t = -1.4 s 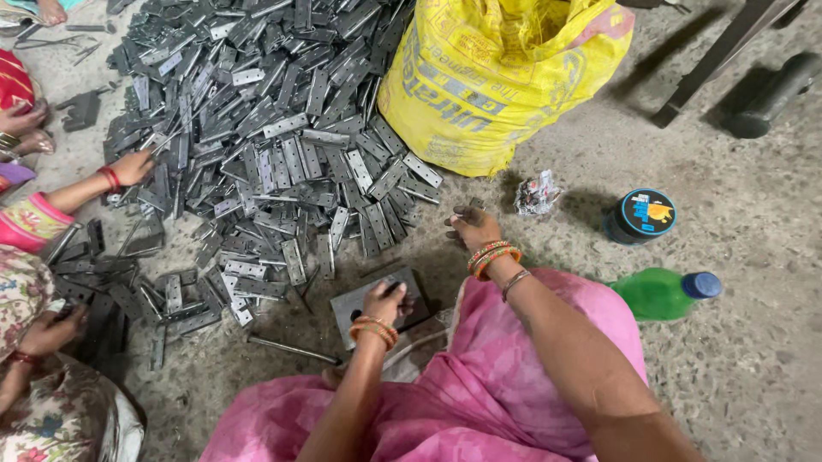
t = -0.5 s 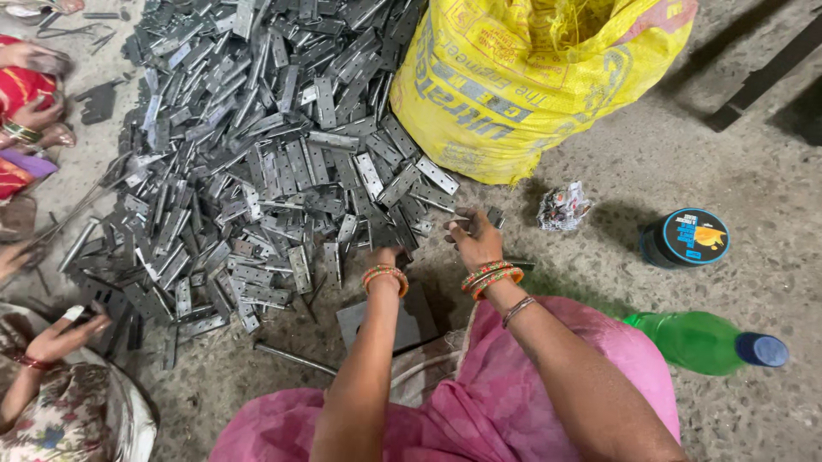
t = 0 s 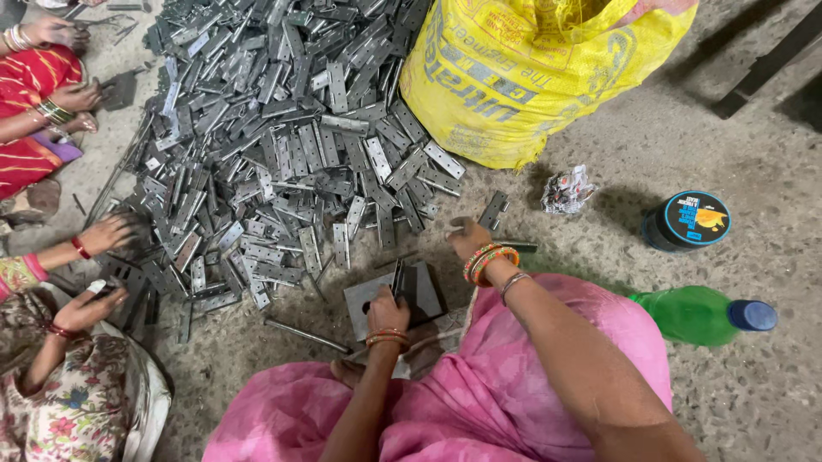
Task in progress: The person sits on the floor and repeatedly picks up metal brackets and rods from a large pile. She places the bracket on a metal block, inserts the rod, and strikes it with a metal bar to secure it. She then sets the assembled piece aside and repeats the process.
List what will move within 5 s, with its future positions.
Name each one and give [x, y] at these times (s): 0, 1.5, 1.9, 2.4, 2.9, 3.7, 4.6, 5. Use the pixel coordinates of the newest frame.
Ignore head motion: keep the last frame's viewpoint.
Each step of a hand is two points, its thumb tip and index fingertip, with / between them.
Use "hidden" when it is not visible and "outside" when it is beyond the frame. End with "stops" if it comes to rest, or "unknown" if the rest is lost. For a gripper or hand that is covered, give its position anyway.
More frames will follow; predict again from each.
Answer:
grey metal hinge bracket: [398, 280] [443, 239] [464, 221] [459, 231] [445, 238] [464, 243] stops
grey metal hinge bracket: hidden [386, 223] [386, 223] [376, 230] [323, 249] [387, 277] [416, 254] [421, 251]
left hand: [402, 297]/[389, 295] [434, 244]/[442, 246] [397, 242]/[373, 234] [385, 252]/[365, 233] [342, 265]/[330, 259] [395, 291]/[381, 285] [412, 267]/[398, 264] [416, 268]/[409, 270]
right hand: [444, 232]/[453, 219] [429, 232]/[434, 236] [454, 219]/[455, 218] [455, 227]/[461, 218] [441, 240]/[442, 232] [463, 230]/[467, 222] [411, 247]/[421, 241] [422, 237]/[429, 240]

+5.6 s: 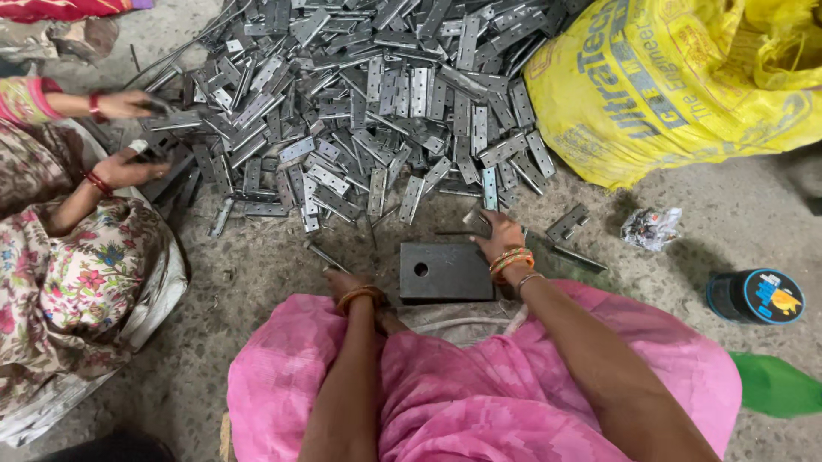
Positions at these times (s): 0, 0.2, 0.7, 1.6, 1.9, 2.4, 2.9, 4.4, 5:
long metal striking bar with head: [329, 261] [344, 267] [395, 197] [427, 259] [457, 266] [404, 215] [474, 231] [398, 234] [377, 243]
grey metal hinge bracket: [469, 239] [466, 241] [457, 244] [469, 260] [475, 260] [493, 253] [521, 258] hidden hidden
left hand: [361, 272]/[331, 270] [350, 261]/[346, 268] [406, 246]/[396, 226] [437, 280]/[432, 270] [446, 286]/[435, 294] [390, 243]/[387, 261] [449, 263]/[438, 264] [397, 254]/[403, 270] [397, 265]/[405, 280]
right hand: [468, 235]/[481, 205] [459, 241]/[458, 213] [465, 242]/[463, 228] [475, 266]/[482, 256] [472, 274]/[480, 268] [484, 267]/[505, 246] [516, 268]/[525, 262] [560, 251]/[570, 240] [499, 174]/[483, 148]

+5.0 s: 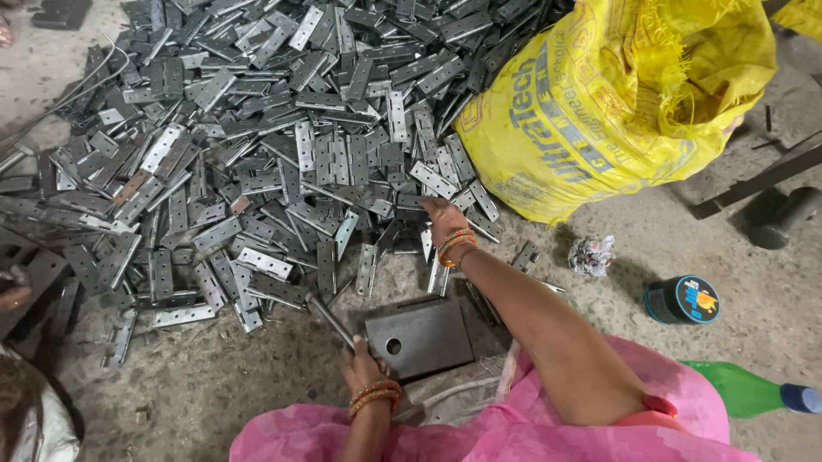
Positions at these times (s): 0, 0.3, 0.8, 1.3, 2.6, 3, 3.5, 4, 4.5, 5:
shiny metal hinge bracket: hidden hidden hidden hidden hidden hidden [440, 249] [445, 251] [472, 255] [433, 271]
left hand: [352, 335]/[365, 349] [360, 334]/[371, 348] [359, 327]/[367, 341] [361, 329]/[368, 344] [355, 329]/[360, 342] [356, 327]/[361, 341] [363, 333]/[360, 343] [362, 329]/[360, 340] stops
right hand: [438, 219]/[418, 196] [447, 223]/[432, 209] [498, 288]/[498, 276] [433, 280]/[474, 244] [539, 308]/[538, 275] [569, 318]/[576, 296] [477, 272]/[485, 261] [443, 262]/[455, 255] [479, 268]/[469, 237] [430, 283]/[433, 263]

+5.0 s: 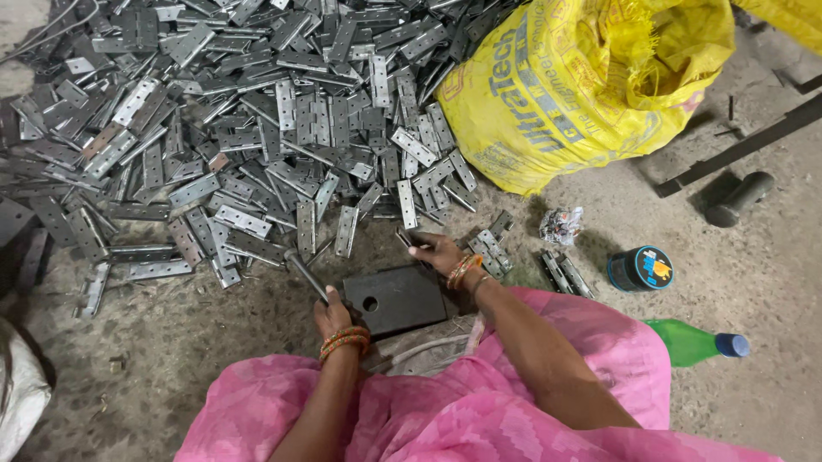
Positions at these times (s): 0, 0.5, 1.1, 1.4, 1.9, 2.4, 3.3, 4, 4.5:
long metal striking bar with head: [308, 278] [313, 268] [370, 227] [359, 217] [344, 227] [361, 263] [268, 294] [297, 306] [297, 306]
shiny metal hinge bracket: [411, 240] [402, 244] [389, 266] [388, 268] [386, 265] [388, 266] [567, 274] [584, 267] [584, 267]
shiny metal hinge bracket: [407, 204] [407, 204] [407, 204] [407, 204] [407, 204] [407, 204] [407, 204] [399, 206] [392, 211]
left hand: [326, 285]/[338, 300] [335, 293]/[335, 298] [360, 271]/[351, 270] [353, 282]/[344, 269] [336, 280]/[327, 276] [345, 304]/[341, 303] [289, 308]/[273, 319] [397, 226]/[372, 224] [382, 227]/[369, 231]
right hand: [408, 251]/[412, 233] [394, 271]/[384, 242] [390, 260]/[384, 246] [391, 261]/[385, 250] [386, 262]/[383, 250] [387, 265]/[384, 256] [571, 256]/[567, 244] [487, 216]/[490, 206] [462, 224]/[462, 213]

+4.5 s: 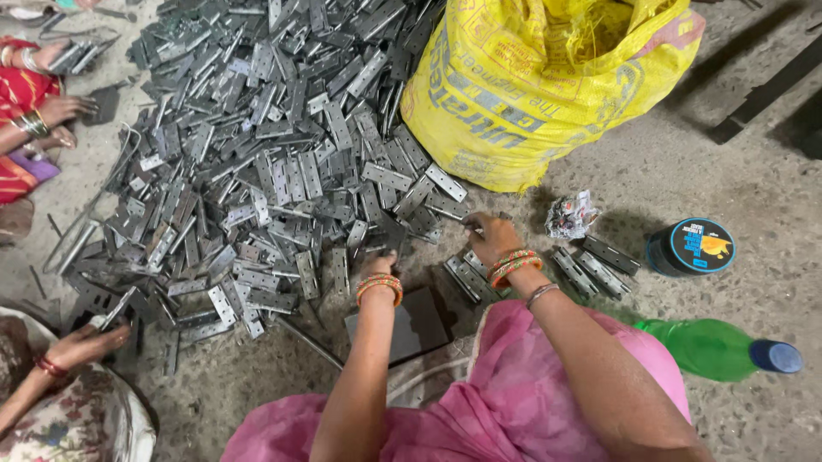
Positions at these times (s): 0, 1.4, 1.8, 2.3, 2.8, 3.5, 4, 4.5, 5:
shiny metal hinge bracket: [385, 239] [424, 267] [425, 280] [416, 303] hidden hidden hidden hidden hidden
grey metal hinge bracket: hidden hidden hidden hidden hidden [398, 240] [401, 321] [459, 270] [483, 276]
left hand: [395, 251]/[387, 256] [436, 292]/[413, 273] [409, 290]/[416, 289] [397, 307]/[390, 310] [429, 248]/[419, 245] [402, 251]/[388, 249] [397, 329]/[392, 332] [456, 285]/[459, 283] [411, 264]/[389, 257]
right hand: [467, 232]/[466, 221] [439, 253]/[443, 242] [426, 262]/[421, 253] [514, 178]/[508, 170] [496, 194]/[492, 186] [477, 203]/[473, 197] [466, 219]/[465, 211] [453, 256]/[446, 240] [476, 236]/[465, 222]

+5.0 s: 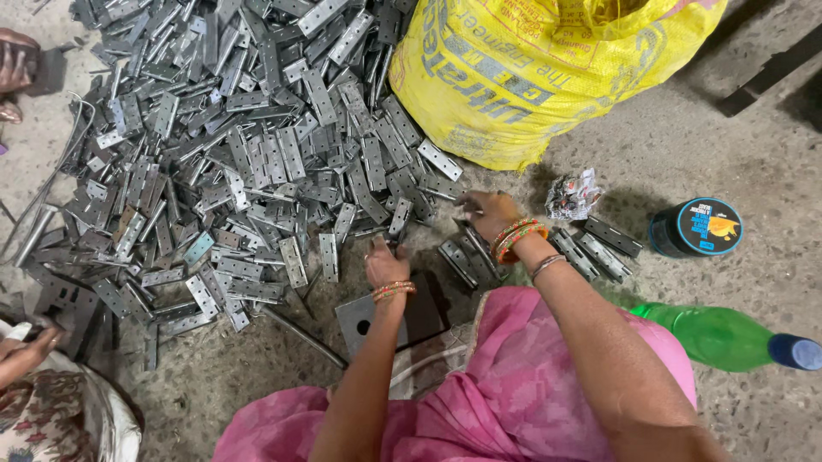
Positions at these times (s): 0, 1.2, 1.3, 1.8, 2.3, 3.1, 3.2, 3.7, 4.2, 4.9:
grey metal hinge bracket: [399, 219] [404, 275] [428, 261] [455, 258] [465, 247] hidden hidden hidden hidden hidden
grey metal hinge bracket: [327, 257] [327, 257] [327, 257] [327, 257] [327, 250] [372, 294] [386, 285] [421, 254] [411, 269] [453, 264]
left hand: [402, 245]/[378, 237] [414, 293]/[396, 285] [432, 285]/[414, 277] [435, 261]/[429, 258] [345, 264]/[312, 260] [382, 309]/[367, 304] [398, 297]/[381, 293] [413, 265]/[412, 261] [388, 277]/[390, 271] [386, 309]/[374, 291]
right hand: [470, 214]/[459, 200] [425, 259]/[431, 240] [422, 255]/[434, 233] [456, 244]/[439, 222] [482, 229]/[470, 208] [459, 230]/[451, 215] [439, 247]/[440, 233] [423, 250]/[438, 220] [420, 265]/[413, 241] [439, 253]/[430, 238]

